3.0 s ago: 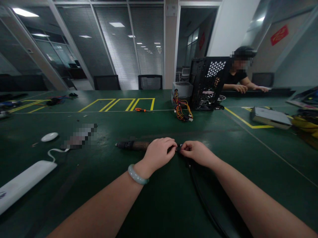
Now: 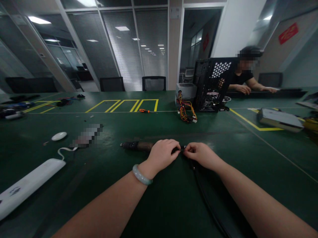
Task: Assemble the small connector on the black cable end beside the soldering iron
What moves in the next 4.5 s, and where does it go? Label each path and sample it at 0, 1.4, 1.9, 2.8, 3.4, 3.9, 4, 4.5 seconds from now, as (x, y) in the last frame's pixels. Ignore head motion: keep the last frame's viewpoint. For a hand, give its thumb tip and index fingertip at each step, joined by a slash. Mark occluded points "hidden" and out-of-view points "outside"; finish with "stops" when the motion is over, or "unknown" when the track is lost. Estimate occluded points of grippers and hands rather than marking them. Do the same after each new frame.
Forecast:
black and brown soldering iron with cable: (150, 147) (150, 147) (150, 147) (150, 146) (150, 147) (148, 147) (149, 147) (176, 145)
left hand: (179, 152)/(180, 149) (179, 152)/(179, 148) (179, 152)/(180, 149) (178, 151)/(180, 150) (179, 152)/(180, 150) (178, 152)/(181, 151) (179, 152)/(181, 151) (184, 155)/(190, 142)
right hand: (185, 153)/(185, 154) (185, 154)/(185, 155) (185, 153)/(185, 154) (184, 153)/(184, 154) (183, 152)/(182, 153) (181, 150)/(184, 151) (182, 151)/(183, 151) (212, 149)/(213, 151)

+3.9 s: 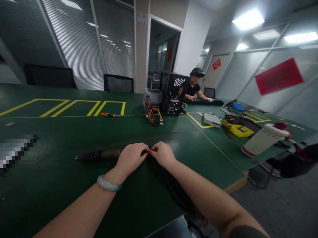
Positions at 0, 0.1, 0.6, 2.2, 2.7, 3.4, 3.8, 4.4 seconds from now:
black and brown soldering iron with cable: (115, 154) (116, 154) (144, 147) (224, 147) (219, 142) (233, 161) (202, 130) (131, 131)
left hand: (147, 153)/(149, 152) (147, 154)/(149, 152) (152, 155)/(156, 143) (151, 161)/(155, 157) (151, 161)/(155, 157) (150, 156)/(154, 150) (133, 137)/(136, 135) (87, 132)/(106, 129)
right hand: (149, 151)/(152, 152) (150, 152)/(151, 152) (174, 146)/(174, 147) (234, 153)/(246, 150) (224, 151)/(230, 149) (247, 176)/(249, 166) (221, 142)/(221, 126) (145, 138)/(144, 129)

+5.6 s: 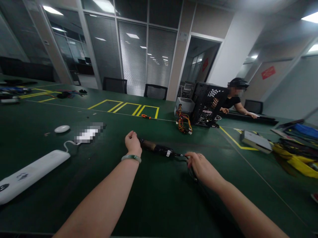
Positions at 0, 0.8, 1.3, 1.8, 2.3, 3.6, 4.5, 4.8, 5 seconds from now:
left hand: (135, 134)/(133, 132) (178, 157)/(181, 151) (177, 157)/(178, 154) stops
right hand: (192, 161)/(185, 155) (200, 177)/(190, 177) (186, 172)/(189, 174) (183, 154)/(183, 155) (182, 158)/(181, 159) stops

